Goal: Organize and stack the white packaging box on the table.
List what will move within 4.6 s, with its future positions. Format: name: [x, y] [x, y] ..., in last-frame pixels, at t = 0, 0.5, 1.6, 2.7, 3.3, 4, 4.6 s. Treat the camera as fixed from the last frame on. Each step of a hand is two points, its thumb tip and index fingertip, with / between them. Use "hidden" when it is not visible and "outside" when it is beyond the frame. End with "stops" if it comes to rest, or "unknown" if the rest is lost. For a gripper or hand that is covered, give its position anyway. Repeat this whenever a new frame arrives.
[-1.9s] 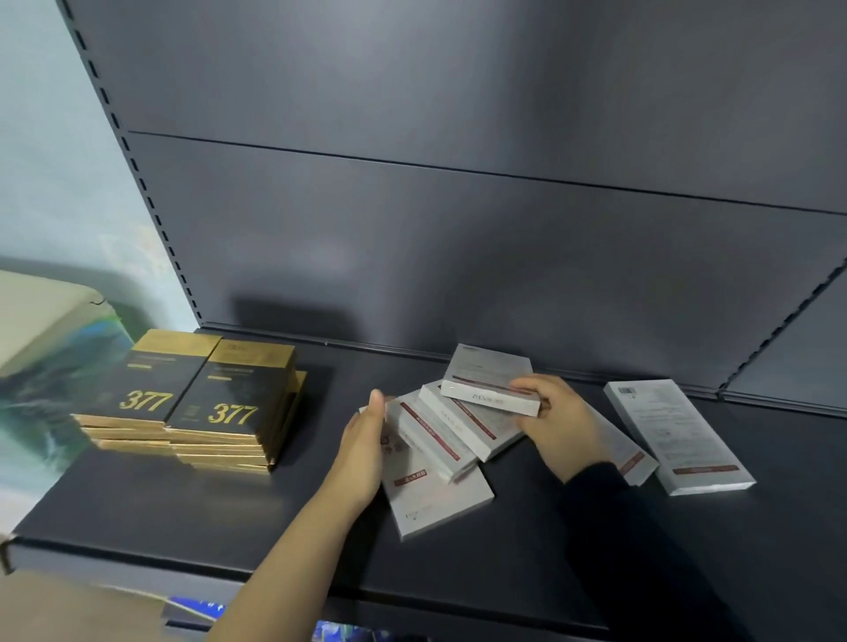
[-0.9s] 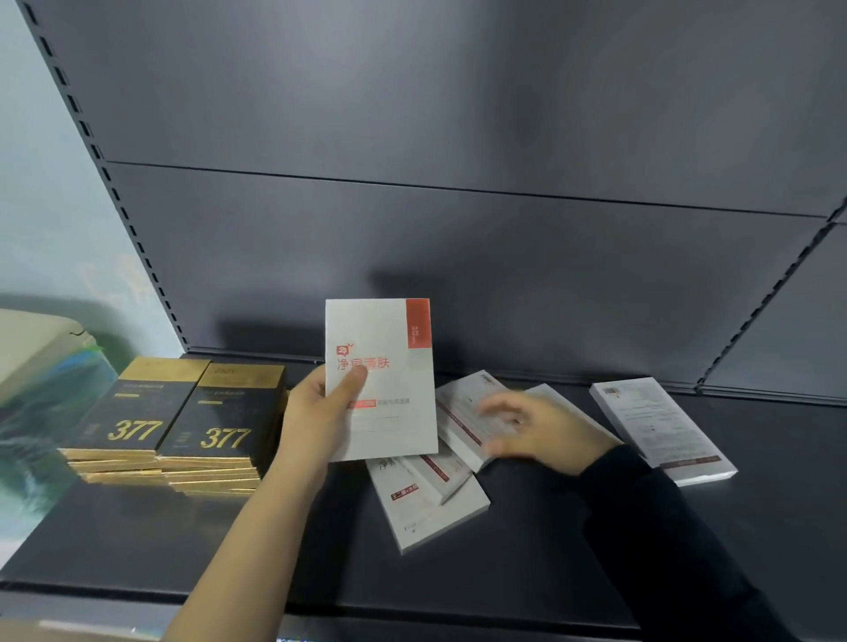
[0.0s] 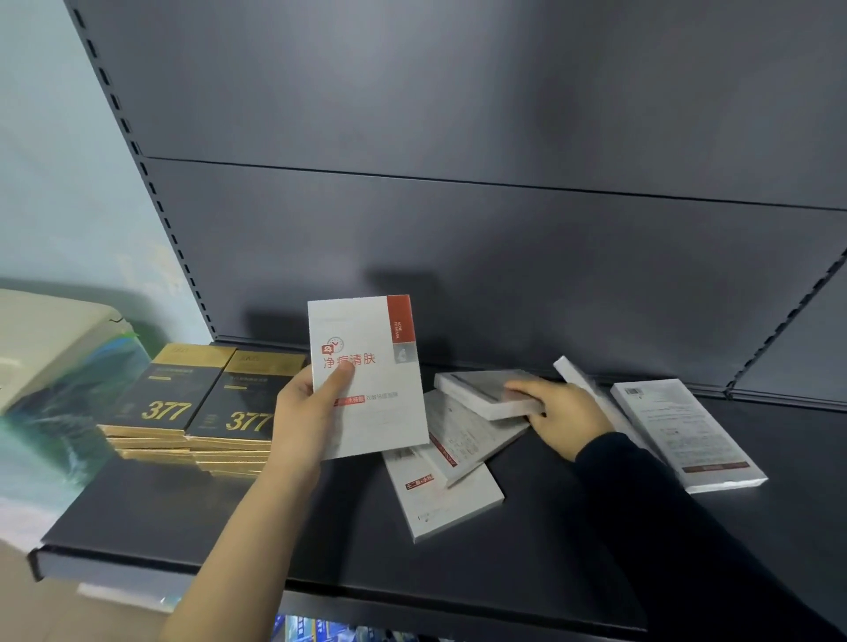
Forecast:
white box with red label: [368, 375] [384, 372] [391, 388] hidden hidden hidden hidden
white box with red label: [491, 393] [514, 363] [449, 401] [389, 436] [407, 432] hidden hidden
white box with red label: [463, 437] [463, 437] hidden [515, 380] [484, 422] [377, 436] [387, 437]
white box with red label: [437, 490] [437, 490] [437, 490] [437, 490] [437, 490] [456, 474] [505, 429]
left hand: [350, 364]/[351, 369] [370, 358]/[370, 365] [415, 382]/[415, 387] [371, 423]/[373, 420] [404, 415]/[414, 416] [358, 430]/[367, 422] [355, 430]/[371, 422]
right hand: [534, 409]/[505, 381] [537, 320]/[527, 309] [484, 380]/[470, 387] [549, 338]/[546, 336] [508, 344]/[500, 372] [448, 417]/[476, 422] [519, 420]/[510, 426]

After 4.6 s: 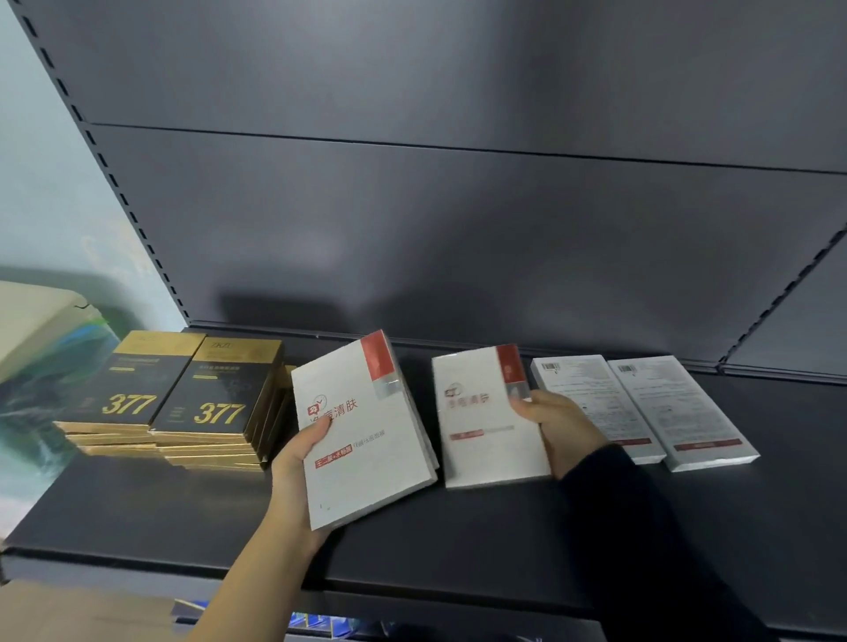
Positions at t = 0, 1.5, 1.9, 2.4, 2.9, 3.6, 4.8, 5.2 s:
white box with red label: [490, 416] [441, 396] [432, 395] stops
white box with red label: [600, 402] [600, 402] [599, 404] [581, 421] [567, 410] hidden [604, 393] [594, 400]
white box with red label: [680, 410] [680, 410] [678, 404] [695, 441] [637, 431] [607, 412] [457, 366] [452, 367]
left hand: [333, 420]/[350, 410] [417, 365]/[399, 333] [630, 490]/[611, 418] [617, 513]/[601, 433] [663, 485]/[616, 412] [583, 433]/[568, 394] [418, 363]/[435, 347] [416, 364]/[432, 348]
right hand: [506, 403]/[497, 409] [515, 372]/[533, 365] [671, 439]/[710, 429] [756, 471]/[729, 439] [633, 470]/[623, 381] [624, 391]/[597, 397] [643, 318]/[645, 315] [616, 298]/[616, 305]

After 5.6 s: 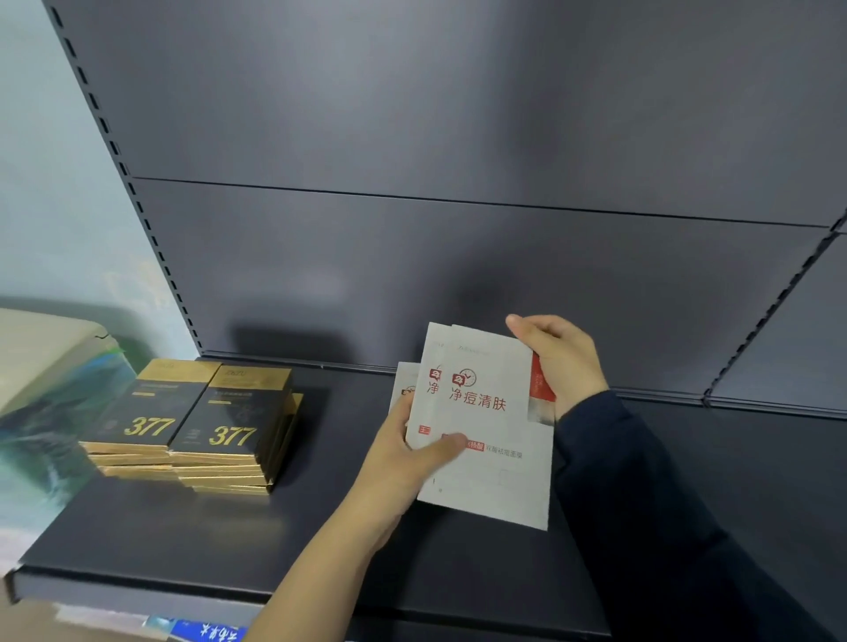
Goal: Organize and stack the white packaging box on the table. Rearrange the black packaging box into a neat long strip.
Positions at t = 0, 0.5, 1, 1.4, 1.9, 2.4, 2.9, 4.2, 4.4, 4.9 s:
white box with red label: [490, 428] [438, 398] [447, 415] [525, 441] [535, 438] stops
white box with red label: [430, 390] [437, 469] [442, 486] [523, 520] hidden hidden hidden hidden hidden hidden
black and gold 377 box: [152, 402] [152, 402] [152, 402] [152, 402] [152, 402] [152, 402] [166, 406] [305, 434] [290, 430] [217, 389]
black and gold 377 box: [233, 410] [233, 410] [233, 410] [233, 410] [233, 410] [232, 411] [232, 411] [358, 428] stops
black and gold 377 box: hidden hidden hidden hidden hidden [204, 464] [206, 465] [361, 509] hidden hidden
black and gold 377 box: hidden hidden hidden hidden hidden [201, 473] [201, 473] [356, 517] hidden hidden
black and gold 377 box: hidden hidden hidden hidden hidden hidden [207, 482] [355, 525] hidden hidden
left hand: [465, 436]/[451, 398] [399, 392]/[416, 395] [412, 404]/[437, 421] [489, 430]/[506, 447] [376, 447]/[392, 441] [53, 387]/[89, 394] [138, 411]/[162, 403] [289, 434]/[288, 417] [274, 429]/[277, 432] [203, 394]/[210, 394]
right hand: [509, 315]/[513, 326] [453, 389]/[453, 368] [469, 405]/[443, 403] [545, 430]/[515, 430] [511, 392]/[504, 370] [248, 398]/[246, 404] [232, 413]/[248, 411] [372, 402]/[394, 364] [354, 398]/[364, 369] [264, 408]/[301, 354]

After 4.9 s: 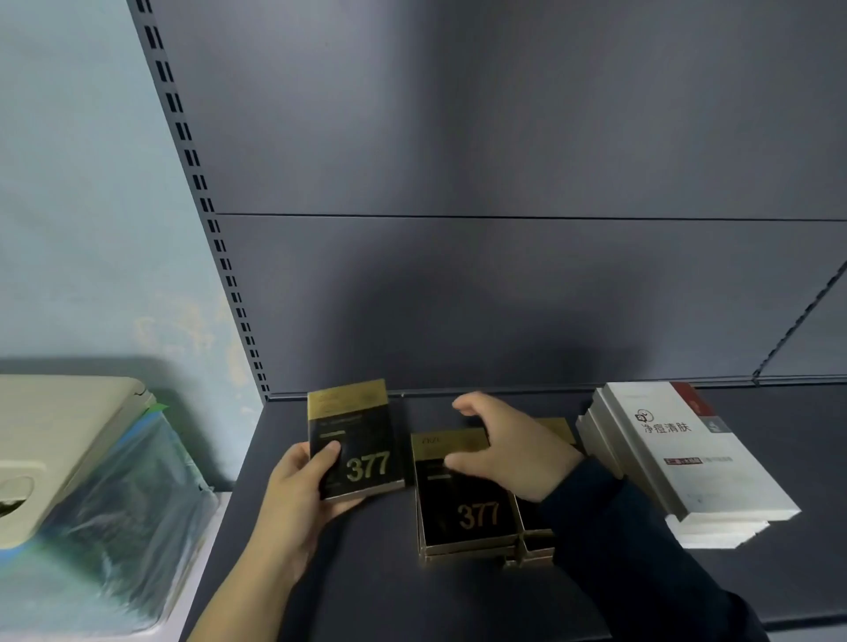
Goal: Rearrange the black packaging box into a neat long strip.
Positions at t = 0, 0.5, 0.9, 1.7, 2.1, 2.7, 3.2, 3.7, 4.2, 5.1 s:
black and gold 377 box: [355, 439] [343, 483] [300, 487] [349, 353] [353, 341] stops
black and gold 377 box: [463, 496] [400, 511] [308, 479] [340, 400] [348, 389] [353, 388] [354, 350] stops
black and gold 377 box: hidden [435, 507] [435, 507] [435, 507] [435, 507] [435, 507] [458, 496] [411, 489] [348, 433] [331, 387]
left hand: [339, 448]/[342, 446] [323, 490]/[322, 465] [316, 458]/[334, 451] [338, 410]/[337, 370] [333, 395]/[333, 354] [323, 375]/[312, 374] [427, 504]/[417, 484] [398, 503]/[404, 501] [334, 449]/[349, 429] [342, 431]/[342, 395]
right hand: [440, 455]/[446, 391] [415, 508]/[399, 447] [320, 534]/[328, 491] [367, 418]/[371, 387] [366, 411]/[372, 372] [371, 359]/[386, 360] [457, 459]/[450, 432] [461, 476]/[455, 443] [386, 441]/[382, 420] [374, 425]/[387, 389]

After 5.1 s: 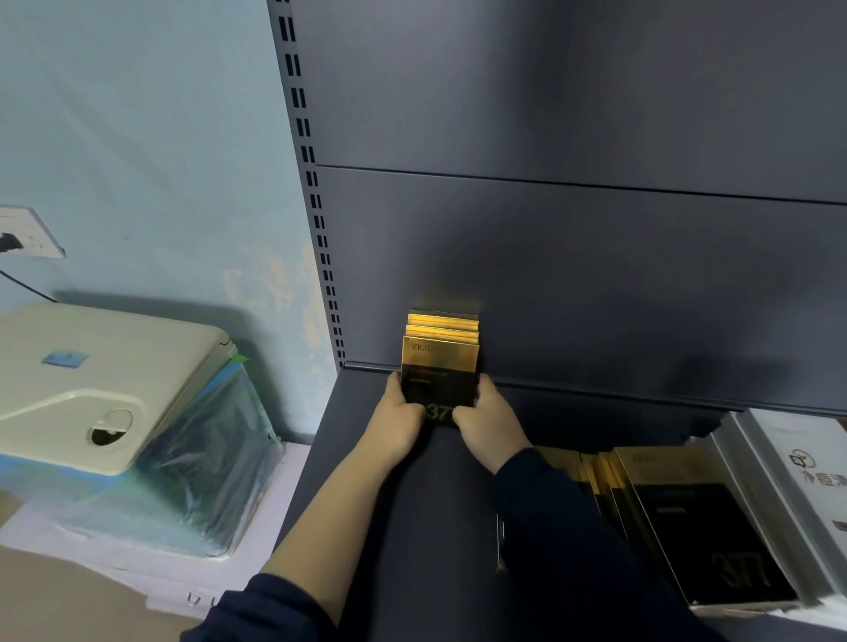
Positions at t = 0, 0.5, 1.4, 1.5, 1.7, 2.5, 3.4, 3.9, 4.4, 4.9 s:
black and gold 377 box: [438, 380] [445, 351] stops
black and gold 377 box: [556, 463] [550, 505] [449, 454] [447, 454] [449, 437] [440, 359] stops
black and gold 377 box: hidden hidden [518, 534] [518, 534] [518, 534] [518, 534] [539, 508] [438, 420] [436, 407] [441, 408]
black and gold 377 box: [701, 526] [701, 526] [701, 526] [701, 526] [701, 526] [701, 526] [701, 526] [701, 526] [701, 526] [768, 559]
left hand: [421, 415]/[422, 376] [570, 528]/[528, 471] [407, 474]/[419, 448] [405, 476]/[416, 451] [407, 459]/[412, 428] [411, 462]/[389, 407] [531, 536]/[509, 482] [411, 431]/[407, 380] [415, 414]/[370, 376] [588, 509]/[572, 453]
right hand: [457, 414]/[471, 376] [573, 418]/[570, 374] [478, 461]/[466, 445] [480, 457]/[466, 442] [479, 443]/[469, 426] [508, 433]/[526, 382] [540, 478]/[545, 421] [425, 478]/[463, 400] [436, 459]/[482, 383] [723, 489]/[732, 437]

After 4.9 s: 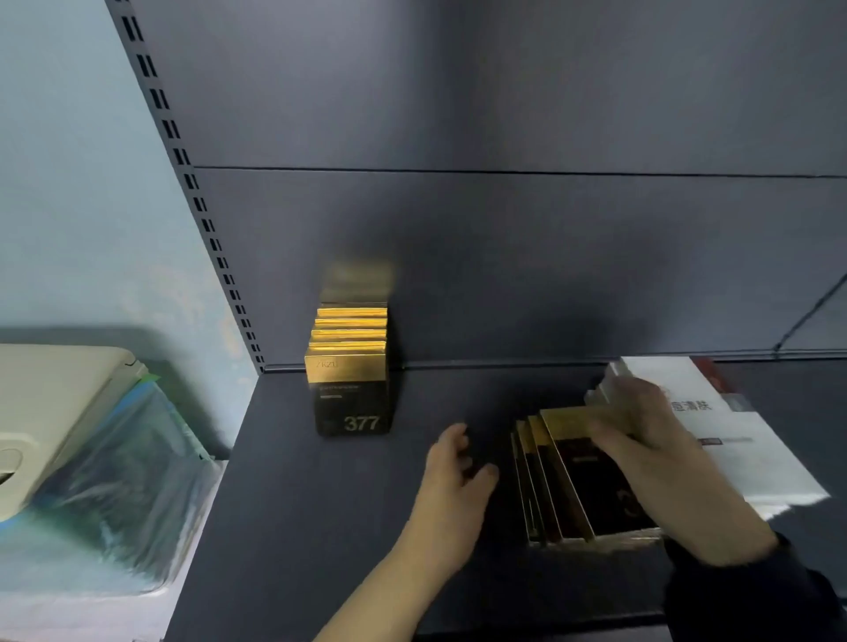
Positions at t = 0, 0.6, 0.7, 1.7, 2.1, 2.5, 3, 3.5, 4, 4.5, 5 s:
black and gold 377 box: [602, 471] [583, 473] [571, 469] [342, 437] [346, 407] stops
black and gold 377 box: [551, 477] [551, 477] [551, 477] [551, 477] [551, 477] [551, 477] [588, 482] [491, 474] [332, 466] [342, 437] [342, 439]
black and gold 377 box: [536, 479] [536, 479] [536, 479] [536, 479] [536, 479] hidden hidden hidden [330, 397] [343, 375] [340, 375]
left hand: [489, 465]/[474, 418] [546, 468]/[551, 447] [531, 465]/[532, 445] [313, 440]/[322, 411] [329, 426]/[321, 393] [427, 474]/[429, 435] [564, 481]/[564, 462] [462, 485]/[444, 422] [308, 457]/[308, 408] [319, 430]/[318, 389] [295, 443]/[264, 398]
right hand: [583, 424]/[589, 379] [602, 450]/[582, 429] [603, 457]/[587, 427] [372, 463]/[366, 451] [370, 434]/[384, 393] [471, 437]/[487, 376] [589, 463]/[587, 429] [500, 463]/[508, 426] [355, 456]/[353, 415] [361, 441]/[370, 385] [379, 446]/[420, 385]

